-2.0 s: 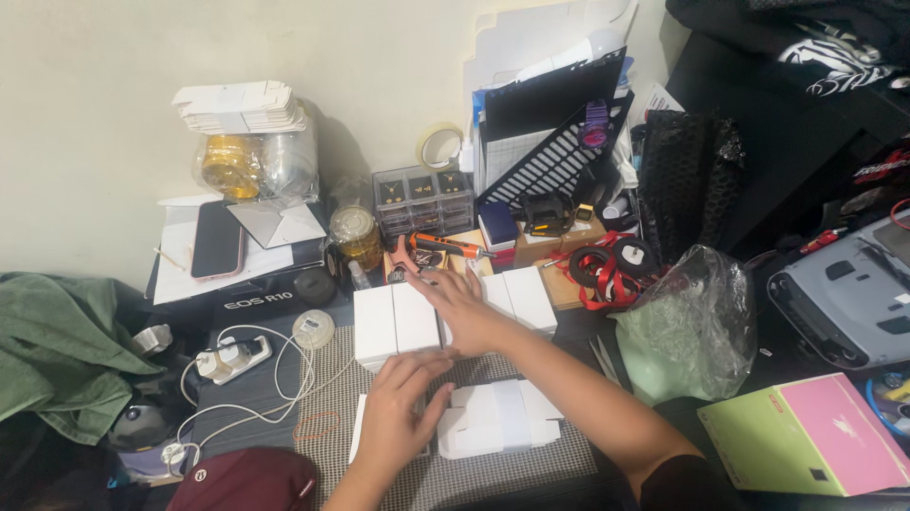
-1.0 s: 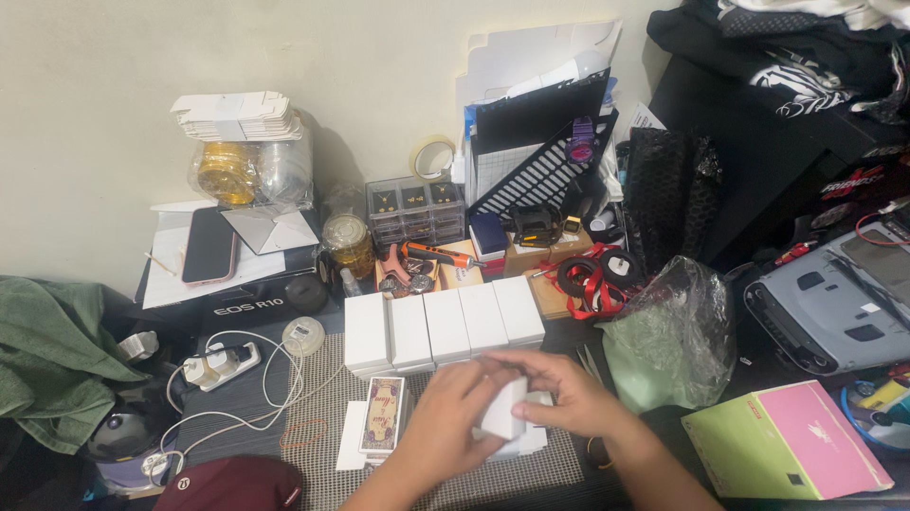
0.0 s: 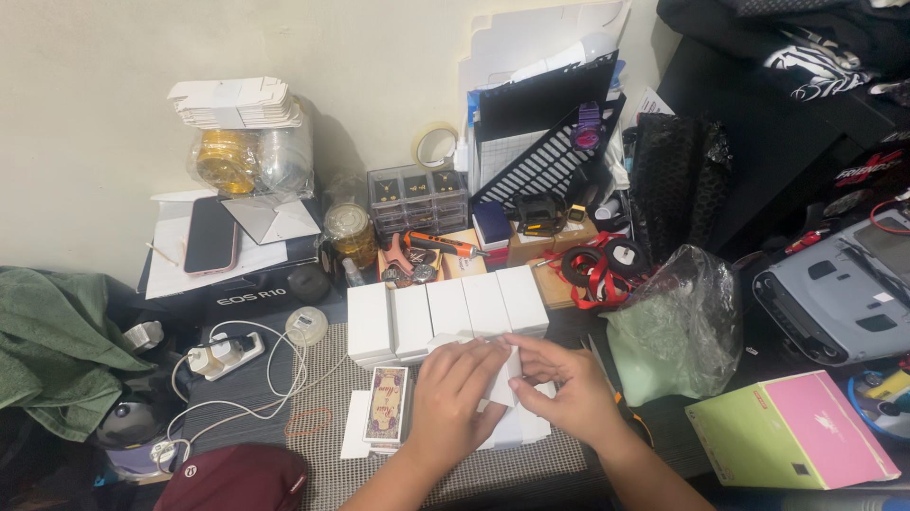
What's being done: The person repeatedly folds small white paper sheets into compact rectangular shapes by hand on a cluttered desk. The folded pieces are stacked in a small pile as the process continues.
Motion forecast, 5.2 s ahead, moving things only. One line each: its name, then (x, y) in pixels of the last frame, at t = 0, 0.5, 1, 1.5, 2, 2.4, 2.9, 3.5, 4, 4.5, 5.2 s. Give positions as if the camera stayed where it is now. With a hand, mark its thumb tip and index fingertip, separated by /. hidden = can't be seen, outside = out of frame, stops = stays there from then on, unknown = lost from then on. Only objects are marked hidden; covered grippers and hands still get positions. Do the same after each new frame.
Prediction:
small white cardboard box: (498, 378) (498, 376) (494, 386) (499, 396) (496, 378) (476, 380) (498, 379) (494, 378) (496, 380) (504, 396) (499, 388)
left hand: (496, 400)/(503, 350) (491, 404)/(497, 348) (482, 408)/(481, 352) (479, 423)/(495, 362) (489, 411)/(479, 343) (490, 416)/(452, 345) (498, 402)/(498, 344) (494, 406)/(506, 345) (491, 408)/(497, 352) (484, 417)/(498, 353) (491, 412)/(484, 342)
right hand: (514, 387)/(507, 336) (527, 376)/(519, 324) (549, 359)/(541, 338) (547, 370)/(534, 360) (542, 395)/(544, 378) (521, 398)/(526, 388) (519, 387)/(520, 336) (526, 385)/(517, 335) (546, 369)/(539, 340) (544, 388)/(531, 368) (543, 404)/(542, 396)

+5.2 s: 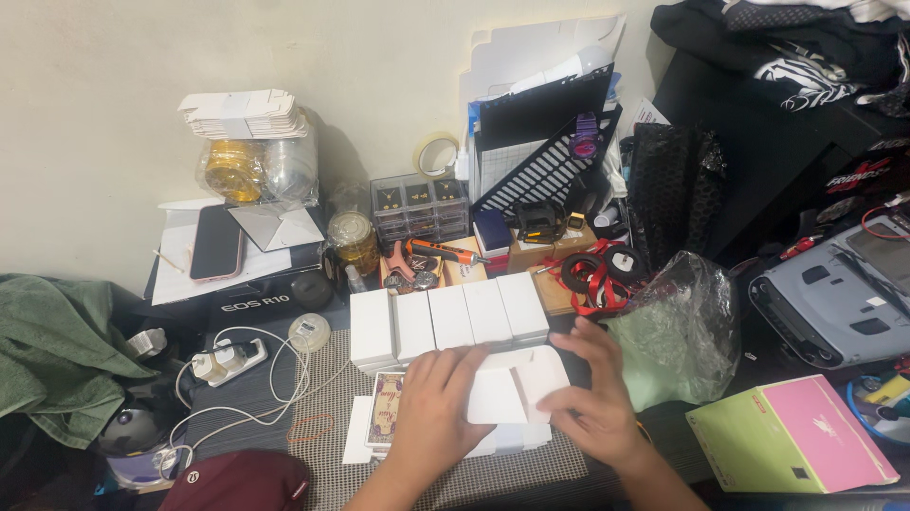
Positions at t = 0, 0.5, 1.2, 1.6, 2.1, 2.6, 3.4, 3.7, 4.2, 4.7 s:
small white cardboard box: (498, 393) (514, 367) (506, 382) (518, 411) (518, 400) (556, 389) (578, 428) (573, 425) (574, 423) (510, 421)
banded bundle of flat white boxes: (509, 437) (509, 437) (509, 437) (509, 437) (509, 437) (509, 437) (509, 437) (509, 437) (509, 437) (469, 396)
left hand: (490, 417)/(483, 347) (522, 422)/(471, 332) (485, 389)/(436, 346) (489, 433)/(511, 389) (491, 426)/(512, 385) (491, 449)/(496, 408) (476, 459)/(477, 437) (462, 466)/(477, 443) (463, 470)/(477, 443) (463, 477)/(471, 453)
right hand: (541, 409)/(540, 401) (518, 393)/(519, 367) (527, 378)/(518, 368) (543, 386)/(523, 363) (534, 387)/(523, 366) (578, 372)/(574, 348) (592, 409)/(587, 396) (590, 408)/(584, 394) (577, 407)/(572, 392) (515, 416)/(516, 400)

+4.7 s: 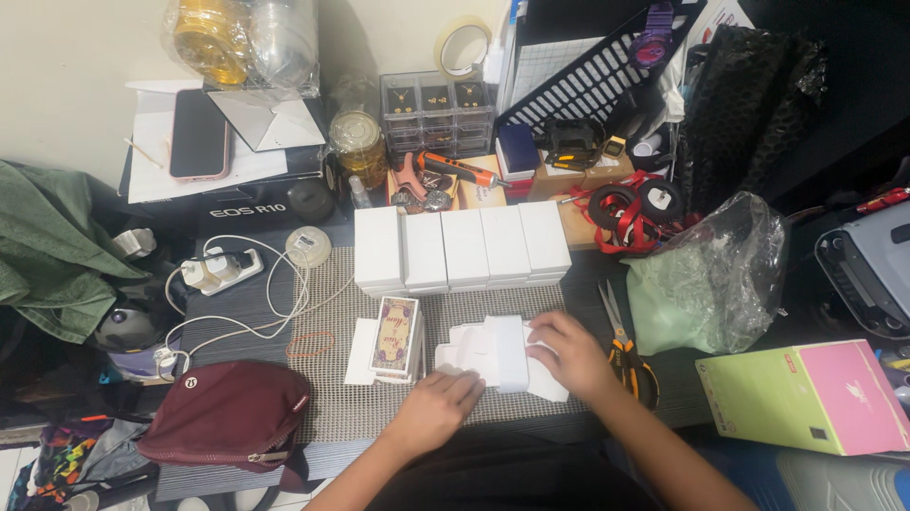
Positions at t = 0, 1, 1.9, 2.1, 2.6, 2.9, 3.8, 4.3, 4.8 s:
small white cardboard box: (520, 356) (502, 351) (498, 352) (511, 353) (523, 355) (516, 362) (507, 358) (495, 362) (495, 362)
banded bundle of flat white boxes: (500, 355) (498, 354) (498, 360) (510, 362) (530, 366) (524, 373) (512, 368) (511, 383) (511, 383)
left hand: (466, 405)/(477, 383) (461, 408)/(478, 384) (477, 412)/(493, 397) (497, 392)/(499, 361) (508, 411)/(495, 325) (503, 389)/(464, 316) (477, 377)/(424, 340) (479, 389)/(427, 336) (424, 338)/(420, 296)
right hand: (527, 353)/(530, 337) (534, 386)/(536, 316) (529, 389)/(538, 295) (530, 392)/(542, 295) (556, 397)/(575, 293) (541, 359)/(566, 304) (549, 357)/(562, 324) (557, 356)/(586, 312) (425, 311)/(428, 218)

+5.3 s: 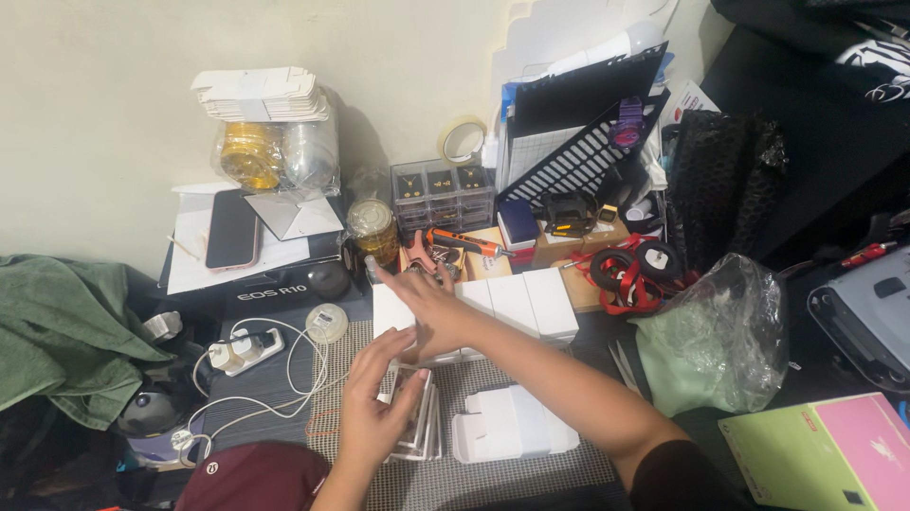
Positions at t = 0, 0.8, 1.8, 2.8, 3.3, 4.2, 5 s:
small white cardboard box: (395, 312) (544, 381) (539, 384) (531, 394) (534, 401) (527, 372) (531, 387)
left hand: (421, 376)/(411, 336) (566, 423)/(546, 343) (531, 401)/(543, 355) (513, 416)/(529, 360) (515, 424)/(535, 366) (529, 416)/(471, 327) (528, 404)/(540, 350)
right hand: (409, 366)/(383, 268) (577, 383)/(551, 318) (566, 399)/(560, 339) (572, 384)/(580, 352) (586, 386)/(581, 366) (582, 393)/(594, 389) (553, 401)/(558, 349)

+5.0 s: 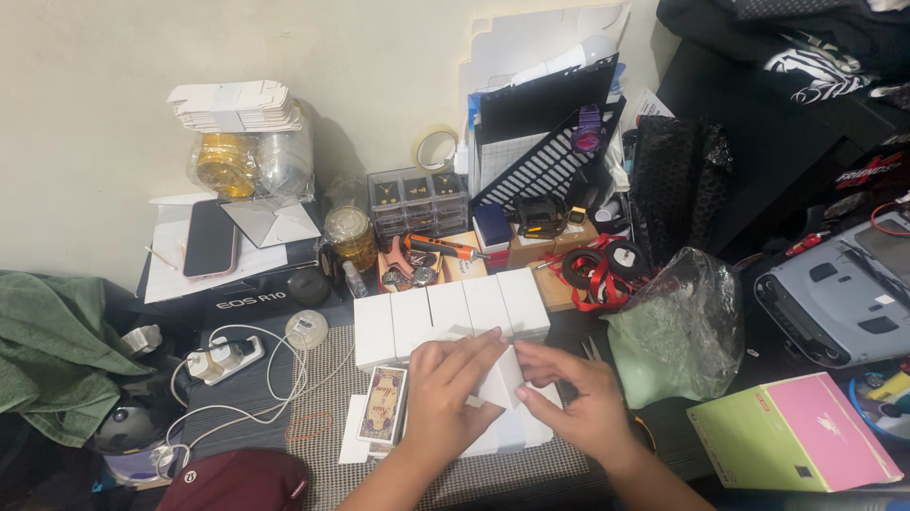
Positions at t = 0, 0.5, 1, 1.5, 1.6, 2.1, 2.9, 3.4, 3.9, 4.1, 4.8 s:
small white cardboard box: (496, 379) (496, 376) (497, 378) (500, 391) (503, 395) (503, 394) (513, 370) (509, 377) (517, 398) (526, 409) (533, 388)
left hand: (495, 396)/(501, 343) (501, 399)/(511, 346) (493, 390)/(510, 349) (490, 414)/(504, 353) (493, 415)/(509, 356) (492, 414)/(503, 353) (519, 408)/(484, 330) (497, 387)/(482, 390) (483, 407)/(480, 353) (488, 437)/(518, 397) (489, 417)/(512, 370)
right hand: (520, 393)/(522, 342) (527, 396)/(523, 342) (530, 394)/(533, 336) (542, 385)/(544, 352) (536, 390)/(533, 366) (539, 408)/(542, 382) (523, 397)/(525, 366) (521, 387)/(517, 358) (541, 393)/(528, 356) (545, 410)/(526, 368) (581, 363)/(572, 361)

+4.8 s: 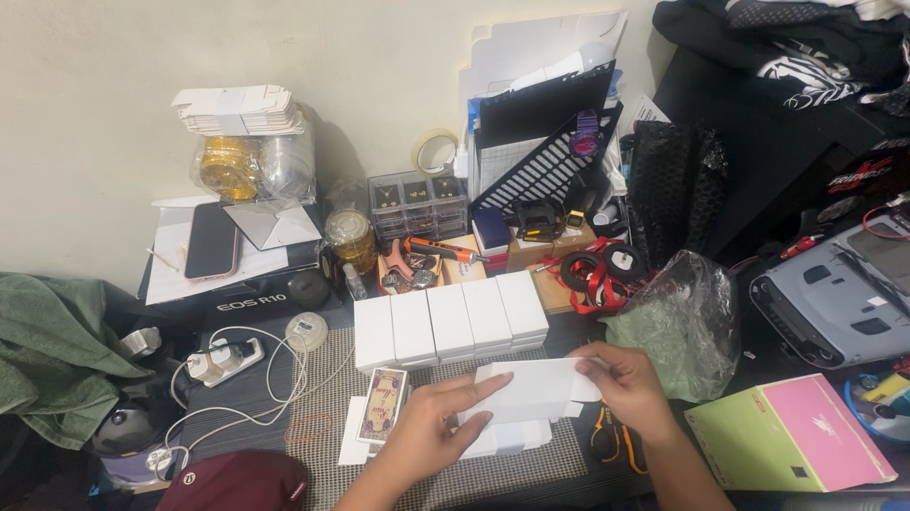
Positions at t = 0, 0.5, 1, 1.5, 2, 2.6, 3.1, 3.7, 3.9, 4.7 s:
small white cardboard box: (530, 390) (529, 393) (524, 408) (559, 390) (557, 420) (559, 410) (546, 422) (503, 417) (503, 418) (491, 419)
banded bundle of flat white boxes: (506, 436) (506, 436) (506, 436) (506, 436) (506, 436) (506, 436) (472, 381) (462, 387) stops
left hand: (487, 419)/(510, 372) (486, 425)/(511, 381) (498, 437)/(526, 387) (487, 446)/(490, 401) (475, 457)/(475, 433) (461, 466)/(478, 434) (464, 471)/(474, 445) (460, 478)/(471, 458) (457, 483)/(468, 462) (451, 484)/(467, 461)
right hand: (578, 365)/(570, 364) (569, 369)/(566, 354) (543, 387)/(533, 371) (580, 375)/(574, 356) (559, 396)/(551, 389) (574, 392)/(572, 371) (544, 404)/(550, 390) (534, 446)/(522, 396) (543, 461)/(517, 405) (521, 457)/(511, 378)

